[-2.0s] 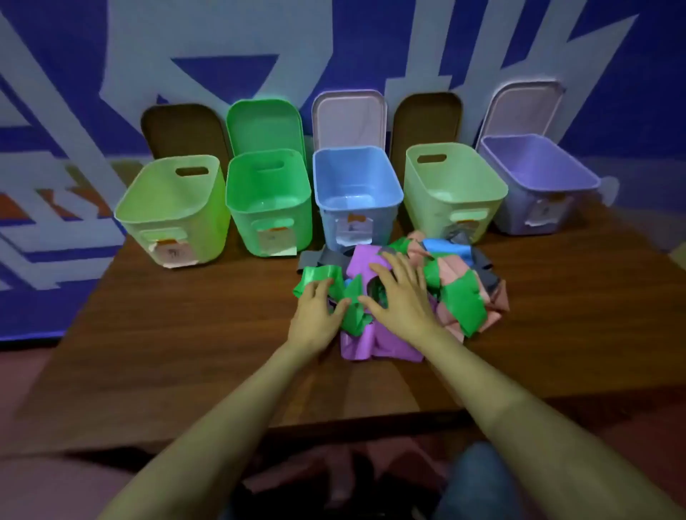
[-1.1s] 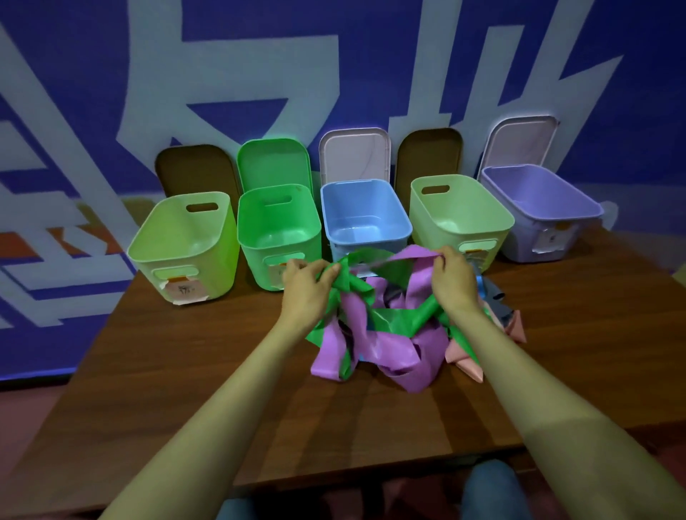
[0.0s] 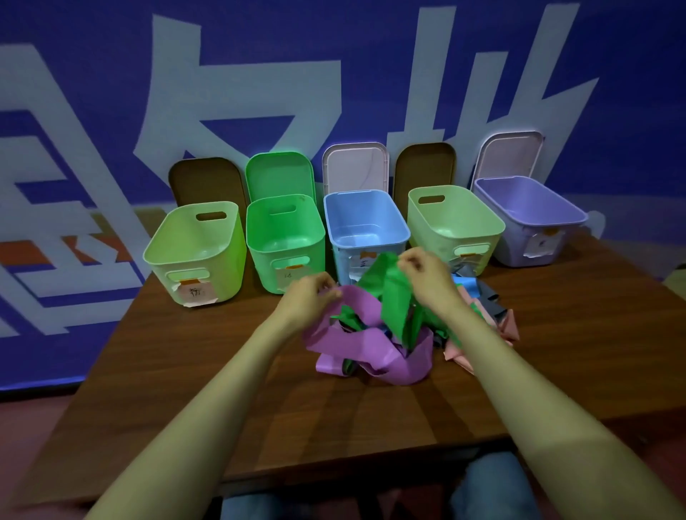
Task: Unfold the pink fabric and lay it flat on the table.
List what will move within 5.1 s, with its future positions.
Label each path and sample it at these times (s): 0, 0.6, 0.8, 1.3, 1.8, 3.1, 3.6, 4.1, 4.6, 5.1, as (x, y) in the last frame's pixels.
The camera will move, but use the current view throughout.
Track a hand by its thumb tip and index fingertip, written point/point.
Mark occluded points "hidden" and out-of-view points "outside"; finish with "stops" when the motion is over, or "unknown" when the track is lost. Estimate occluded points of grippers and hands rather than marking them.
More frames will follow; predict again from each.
pink fabric loop band: (354, 327) (370, 315) (366, 311) (368, 297) (366, 362) (329, 339) (334, 352) (332, 337) (355, 349) (342, 339)
pink fabric loop band: hidden hidden hidden hidden hidden (388, 355) (409, 356) (404, 375) stops
green fabric loop band: (394, 295) (434, 292) (428, 288) (401, 296) stops
left hand: (341, 287)/(335, 293) (352, 257)/(354, 259) (332, 248)/(336, 249) (308, 279)/(306, 290) (337, 361)/(325, 336) (325, 276)/(341, 280) (327, 288)/(338, 294) (325, 324)/(319, 312) (307, 353)/(309, 355) (285, 322)/(281, 345)
right hand: (401, 261)/(396, 260) (392, 307)/(380, 289) (387, 297)/(387, 314) (396, 248)/(387, 246) (385, 366)/(388, 321) (361, 323)/(358, 316) (380, 307)/(376, 280) (362, 315)/(356, 316) (406, 294)/(406, 303) (410, 314)/(406, 312)

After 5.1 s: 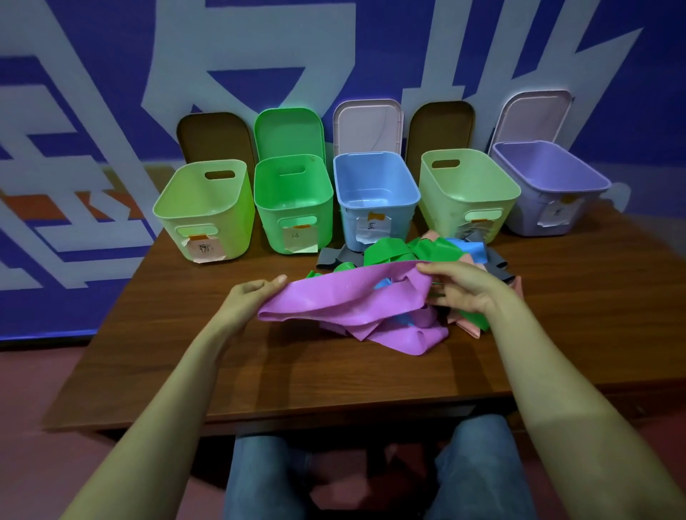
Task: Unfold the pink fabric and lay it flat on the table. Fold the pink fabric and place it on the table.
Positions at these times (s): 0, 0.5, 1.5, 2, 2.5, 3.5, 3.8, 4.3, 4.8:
pink fabric loop band: (345, 295) (367, 294) (335, 292) (247, 273) (243, 276) (237, 275) stops
pink fabric loop band: (405, 335) (405, 335) (405, 335) hidden hidden (391, 324) (403, 328) (393, 318) (361, 316)
left hand: (290, 276)/(286, 298) (288, 308)/(280, 296) (286, 286)/(264, 275) (184, 280)/(174, 271) (178, 275)/(167, 271) (372, 312)/(366, 303) (381, 325)/(367, 300) (359, 289)/(357, 294) (347, 306)/(320, 277)
right hand: (414, 273)/(410, 272) (424, 284)/(425, 265) (401, 236)/(396, 213) (320, 239)/(308, 237) (304, 265)/(301, 260) (408, 311)/(409, 293) (424, 336)/(429, 308) (417, 259)/(424, 263) (380, 306)/(378, 287)

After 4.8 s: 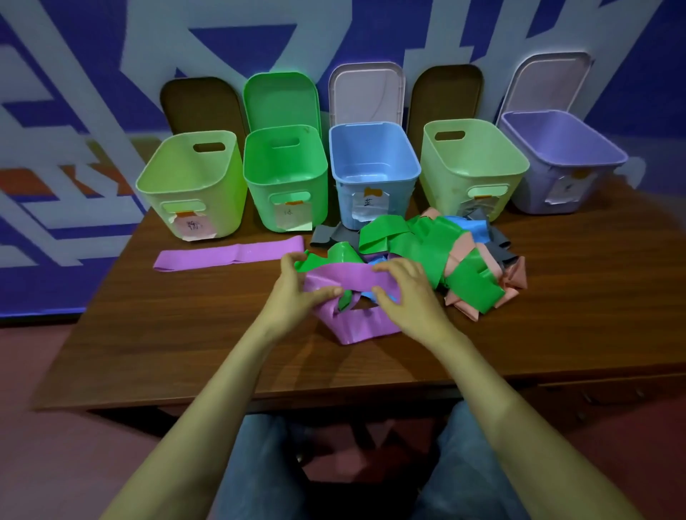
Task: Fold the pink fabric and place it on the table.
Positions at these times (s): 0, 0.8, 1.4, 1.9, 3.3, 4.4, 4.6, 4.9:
pink fabric loop band: (354, 298) (356, 289) (343, 310) (346, 284) (236, 270) (228, 252) stops
left hand: (339, 288)/(311, 257) (290, 267)/(292, 266) (271, 286)/(272, 294) (258, 264)/(257, 270) (168, 284)/(164, 276) (158, 252)/(149, 243) (164, 254)/(153, 249) (160, 257)/(164, 256)
right hand: (374, 287)/(372, 268) (405, 293)/(417, 249) (403, 327)/(410, 294) (433, 283)/(422, 286) (310, 244)/(307, 241) (294, 242)/(292, 236) (298, 242)/(298, 239) (294, 242)/(299, 239)

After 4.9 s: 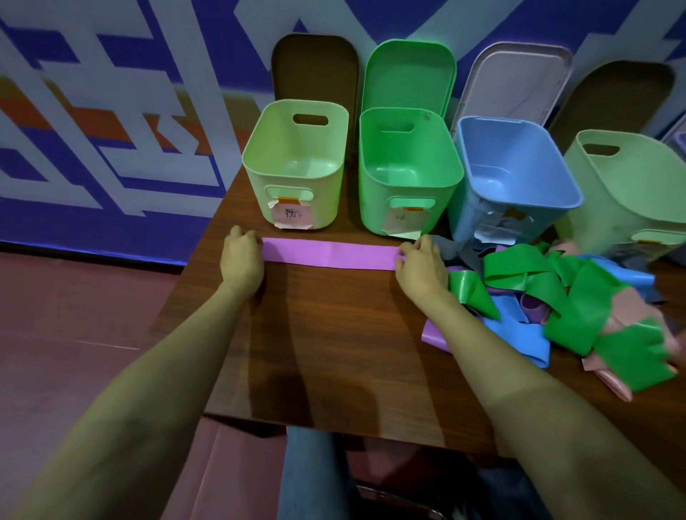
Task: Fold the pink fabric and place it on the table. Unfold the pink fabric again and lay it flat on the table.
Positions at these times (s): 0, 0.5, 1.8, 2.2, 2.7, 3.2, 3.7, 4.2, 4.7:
pink fabric loop band: (435, 335) (435, 335) (460, 321) (450, 326) (476, 329) (455, 340) (485, 323) (488, 290) (496, 289)
green fabric loop band: (469, 292) (456, 297) (488, 292) (561, 313) (532, 338) (576, 342) (577, 353) (562, 326) (591, 364)
dark gray fabric loop band: (461, 253) (461, 253) (461, 253) (461, 253) (461, 253) (461, 253) (493, 286) (458, 266) (469, 281)
left hand: (252, 244)/(253, 241) (428, 298)/(423, 280) (453, 315)/(452, 321) (432, 295)/(439, 295) (495, 295)/(495, 289) (489, 289)/(476, 290) (508, 281)/(508, 279) (458, 311)/(452, 279) (503, 300)/(486, 304)
right hand: (401, 254)/(404, 249) (477, 307)/(480, 291) (508, 294)/(496, 282) (605, 279)/(613, 273) (500, 307)/(495, 273) (553, 285)/(553, 279) (519, 272)/(509, 254) (566, 291)/(558, 266) (522, 291)/(502, 263)

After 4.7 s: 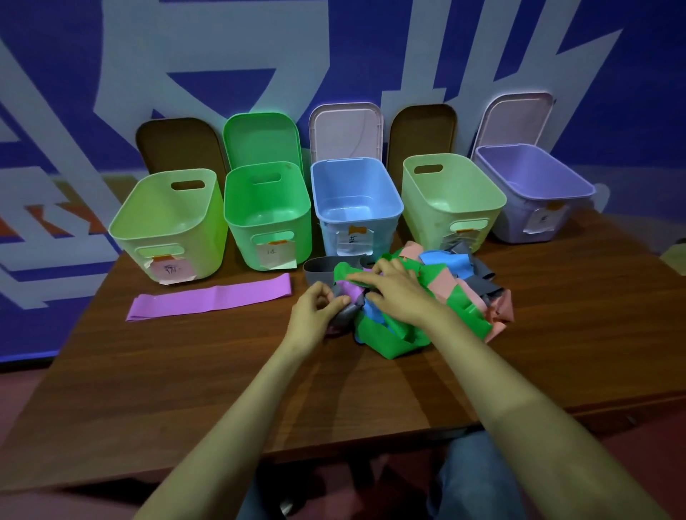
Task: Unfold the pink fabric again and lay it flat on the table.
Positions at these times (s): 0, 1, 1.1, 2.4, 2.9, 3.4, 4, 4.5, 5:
pink fabric loop band: (349, 293) (351, 274) (344, 269) (351, 235) (353, 274) (355, 272) (371, 260) (381, 270) (391, 288)
green fabric loop band: (391, 330) (410, 340) stops
dark gray fabric loop band: (332, 292) (366, 305) (361, 304) (384, 272) (373, 307) (379, 301) (386, 291) (360, 291) (371, 317)
blue fabric loop band: (372, 312) (356, 337) (351, 337) (357, 345) stops
left hand: (347, 299)/(332, 306) (353, 266)/(352, 263) (344, 253)/(343, 248) (340, 222)/(328, 232) (350, 251)/(339, 255) (323, 251)/(328, 262) (333, 249)/(337, 253) (314, 260)/(324, 253) (364, 287)/(357, 271)
right hand: (366, 289)/(347, 270) (368, 290)/(357, 271) (368, 288)/(359, 284) (369, 234)/(371, 223) (394, 278)/(383, 236) (385, 258)/(388, 265) (392, 251)/(391, 256) (415, 275)/(411, 266) (388, 295)/(388, 282)

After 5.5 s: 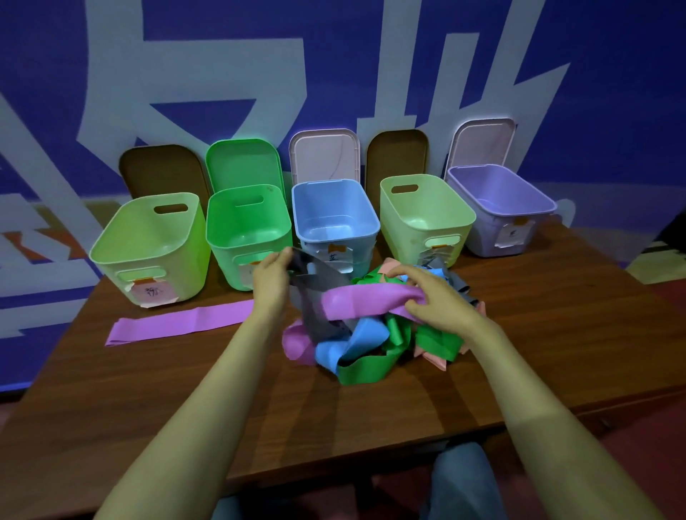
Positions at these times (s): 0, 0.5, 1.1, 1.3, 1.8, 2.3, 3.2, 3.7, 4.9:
pink fabric loop band: (364, 301) (360, 325) (357, 303) (386, 298) (383, 278) (394, 287) (387, 327) (388, 329) (185, 332)
dark gray fabric loop band: (315, 292) (315, 302) (313, 317) (325, 313) (333, 329) (326, 333) stops
blue fabric loop band: (352, 343) (368, 352) (352, 318) (357, 291) (388, 360) stops
left hand: (292, 254)/(303, 262) (347, 312)/(348, 295) (299, 257)/(306, 274) (289, 259)/(295, 271) (336, 336)/(342, 316) (350, 293)/(354, 287) (338, 344)/(333, 322) (328, 352)/(316, 352) (113, 337)/(107, 337)
right hand: (411, 302)/(388, 279) (378, 326)/(371, 311) (394, 287)/(387, 285) (435, 266)/(427, 252) (414, 236)/(397, 240) (410, 229)/(406, 225) (440, 314)/(443, 306) (461, 306)/(454, 282) (280, 316)/(259, 305)

